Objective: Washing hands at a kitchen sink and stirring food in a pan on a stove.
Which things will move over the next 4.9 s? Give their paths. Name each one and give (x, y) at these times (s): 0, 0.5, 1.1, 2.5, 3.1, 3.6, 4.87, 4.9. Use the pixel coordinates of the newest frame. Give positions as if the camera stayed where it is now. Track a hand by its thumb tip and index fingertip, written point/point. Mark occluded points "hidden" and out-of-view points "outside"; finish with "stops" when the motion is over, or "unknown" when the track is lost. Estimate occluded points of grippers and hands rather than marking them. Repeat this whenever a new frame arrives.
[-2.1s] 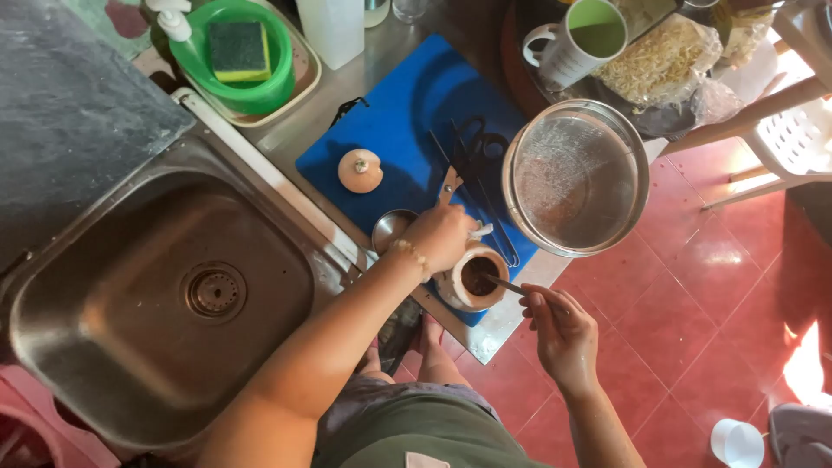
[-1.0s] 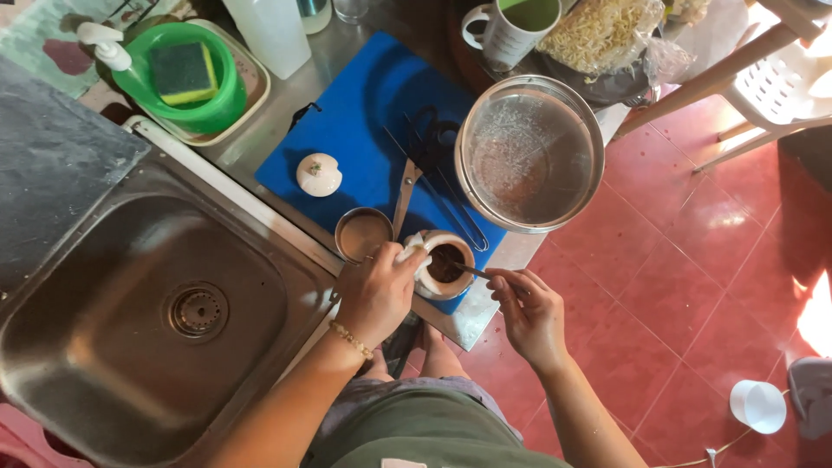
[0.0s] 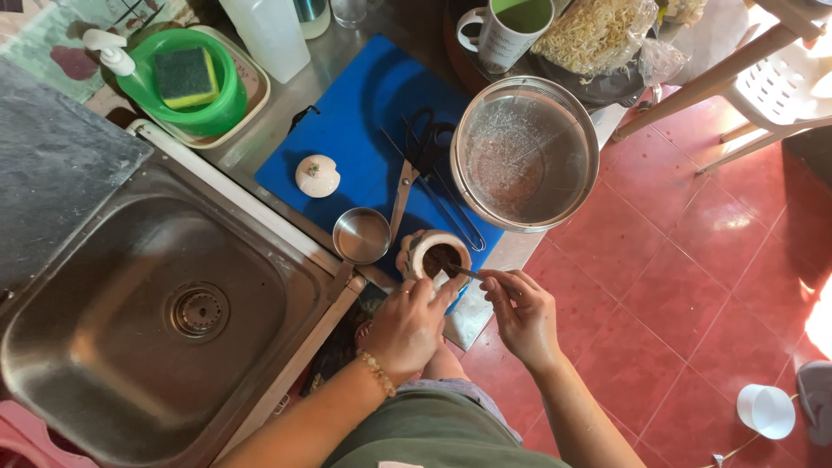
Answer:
metal spoon: (471, 273) (472, 272) (468, 262) (470, 274) (453, 272) (467, 276) (470, 266) (471, 267)
crumpled white tissue: (442, 282) (390, 275) (314, 274) (313, 286) (313, 285) (303, 287) (351, 305) (353, 304)
left hand: (443, 309)/(456, 280) (383, 294)/(399, 276) (299, 276)/(303, 259) (304, 292)/(306, 271) (303, 289)/(306, 270) (291, 289)/(294, 270) (344, 308)/(351, 285) (345, 308)/(354, 285)
right hand: (490, 280)/(481, 274) (493, 279)/(483, 273) (490, 261)/(479, 262) (489, 300)/(485, 293) (466, 291)/(464, 278) (475, 286)/(474, 278) (500, 248)/(488, 264) (504, 253)/(491, 263)

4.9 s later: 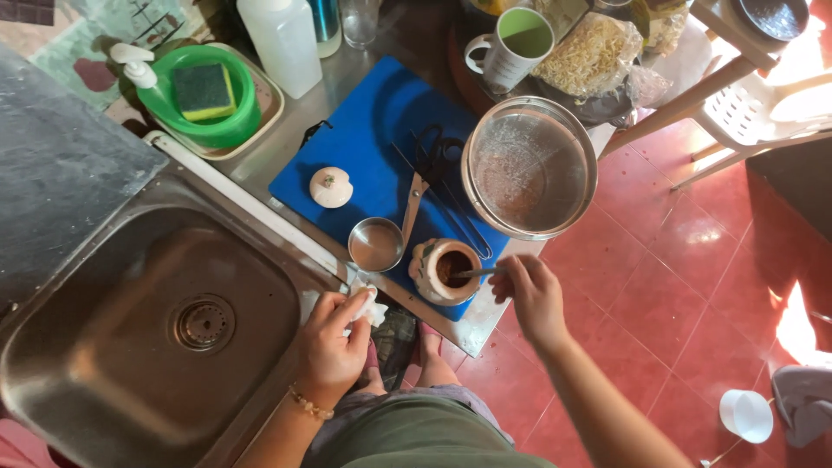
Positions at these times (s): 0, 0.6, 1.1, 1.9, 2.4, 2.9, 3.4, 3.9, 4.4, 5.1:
metal spoon: (480, 272) (468, 273) (469, 269) (450, 260) (467, 252) (466, 254) (484, 264) (485, 288) (480, 282) (475, 278)
crumpled white tissue: (368, 308) (361, 304) (356, 304) (321, 336) (314, 345) (321, 336) (345, 323) (358, 312) (361, 309) (342, 243)
left hand: (360, 312)/(369, 289) (352, 310)/(363, 288) (341, 315)/(350, 292) (315, 346)/(320, 328) (311, 356)/(314, 341) (318, 349)/(324, 331) (336, 334)/(343, 315) (352, 320)/(360, 299) (353, 321)/(367, 297) (338, 249)/(343, 229)
right hand: (512, 257)/(499, 267) (492, 301)/(481, 289) (491, 286)/(483, 276) (452, 261)/(454, 252) (469, 214)/(476, 233) (462, 222)/(472, 235) (522, 255)/(508, 262) (497, 310)/(494, 301) (507, 297)/(493, 290) (488, 280)/(484, 280)

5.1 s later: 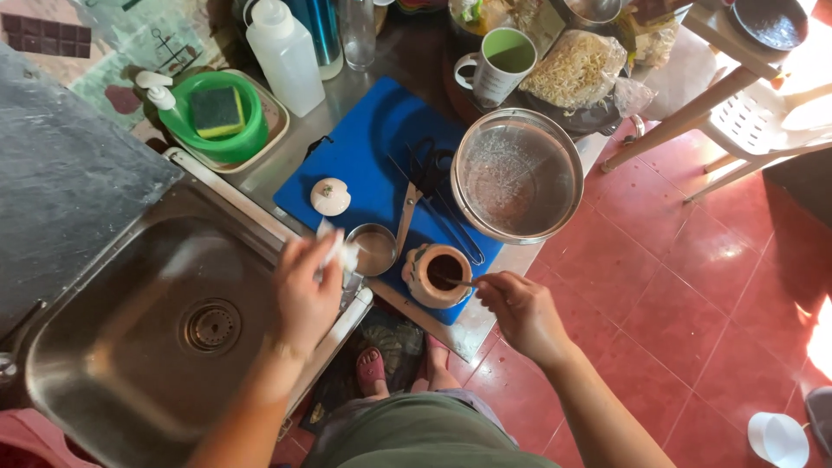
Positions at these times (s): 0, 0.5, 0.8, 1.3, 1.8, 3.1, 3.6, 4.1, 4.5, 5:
metal spoon: (464, 282) (478, 285) (489, 277) stops
crumpled white tissue: (338, 250) (386, 171) (379, 172) stops
left hand: (333, 255)/(338, 235) (387, 187)/(393, 175) (350, 185)/(342, 152) (103, 343)/(49, 337) (87, 361)/(69, 369) unknown
right hand: (477, 284)/(474, 285) (480, 292)/(488, 271) (484, 342)/(483, 351) (239, 281)/(204, 323) (120, 356)/(127, 364) (81, 401)/(78, 390) (60, 395)/(77, 396) (154, 398)/(182, 380) (301, 376)/(295, 357) (535, 299)/(520, 300)

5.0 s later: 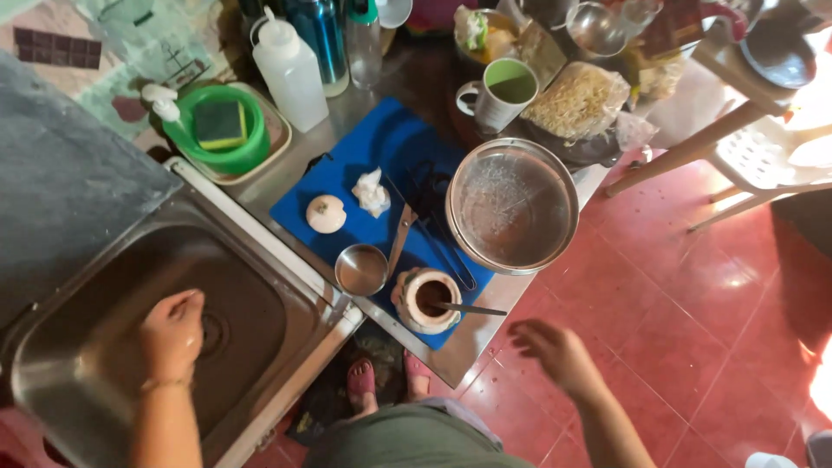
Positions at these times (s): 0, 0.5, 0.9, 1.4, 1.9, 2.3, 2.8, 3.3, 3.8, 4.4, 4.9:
small ceramic jar: (426, 300) (426, 300) (426, 300) (426, 300) (426, 300) (439, 301) (446, 290) (388, 189) (360, 102) (404, 96) (432, 88)
round ceramic jar lid: (326, 213) (326, 213) (310, 197) (431, 281) (442, 289) (435, 297) (438, 295) (378, 187) (355, 101) (404, 94) (431, 86)
metal spoon: (472, 309) (468, 314) (465, 312) (474, 310) (476, 308) (479, 309) (480, 315) (407, 193) (391, 105) (437, 99) (465, 97)
left hand: (194, 298)/(194, 295) (310, 239)/(298, 223) (301, 199)/(302, 199) (425, 287)/(423, 280) (445, 303)/(433, 285) (444, 331)/(425, 267) (454, 323)/(426, 261) (401, 213)/(363, 162) (377, 119)/(342, 82) (419, 104)/(385, 65) (440, 112)/(430, 66)
right hand: (519, 332)/(505, 331) (507, 316)/(495, 317) (528, 325)/(515, 328) (512, 321)/(500, 324) (508, 342)/(497, 340) (445, 334)/(452, 291) (462, 328)/(469, 281) (406, 229)/(415, 174) (376, 127)/(372, 92) (410, 142)/(426, 99) (411, 105)/(440, 88)

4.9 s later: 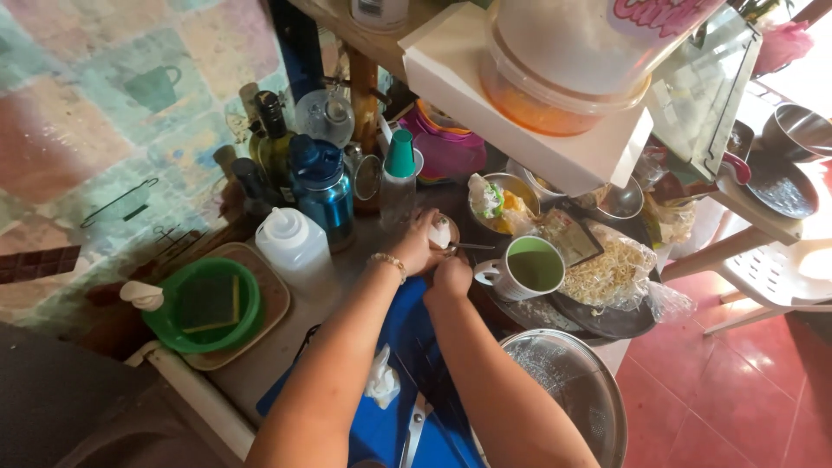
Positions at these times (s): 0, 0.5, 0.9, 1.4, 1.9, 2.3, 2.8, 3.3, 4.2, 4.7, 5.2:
small ceramic jar: (441, 238) (442, 249) (418, 282) (399, 299) stops
round ceramic jar lid: (439, 233) (440, 244) (417, 277) (402, 293) stops
metal spoon: (474, 246) (465, 263) (429, 307) (424, 332) stops
steel pot with mesh strainer: (569, 393) (569, 393) (569, 393) (569, 393) (537, 403) (530, 406) outside outside outside outside outside
left hand: (449, 259)/(437, 213) (445, 270)/(445, 223) (409, 298)/(420, 258) (408, 337)/(412, 300) (465, 389)/(452, 381) (453, 390)/(444, 377) (324, 463)/(315, 427) outside outside outside outside
right hand: (418, 255)/(448, 234) (437, 263)/(457, 257) (414, 303)/(431, 292) outside/(450, 430) (596, 450)/(586, 440) (577, 443)/(582, 429) outside outside outside outside outside

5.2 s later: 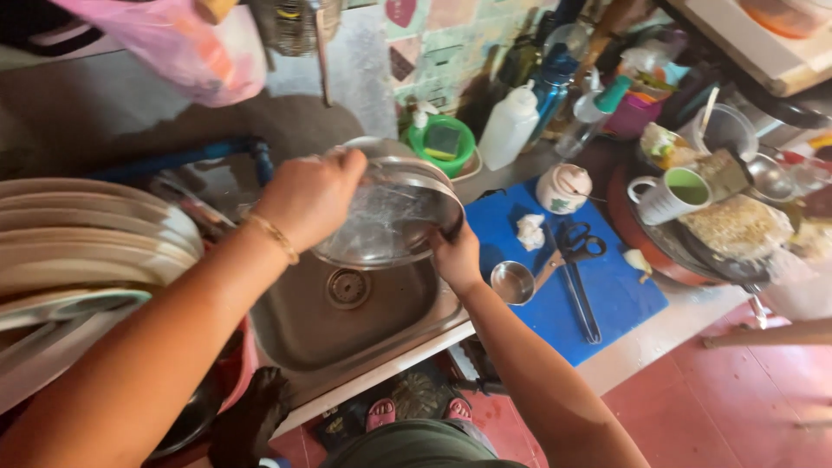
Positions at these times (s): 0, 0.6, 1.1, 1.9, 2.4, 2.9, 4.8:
steel pot with mesh strainer: (387, 205) (488, 239) (676, 317) (658, 286) stops
left hand: (347, 178)/(347, 169) (471, 184)/(455, 170) (386, 235)/(372, 229) (275, 259)/(245, 233) (269, 255)/(247, 246) (232, 263)/(251, 262) (567, 208)/(535, 175)
right hand: (427, 225)/(439, 224) (520, 270)/(522, 261) (691, 372)/(698, 368) (610, 358)/(596, 362) (296, 279)/(299, 280) (276, 275)/(286, 293) (647, 399)/(634, 401)

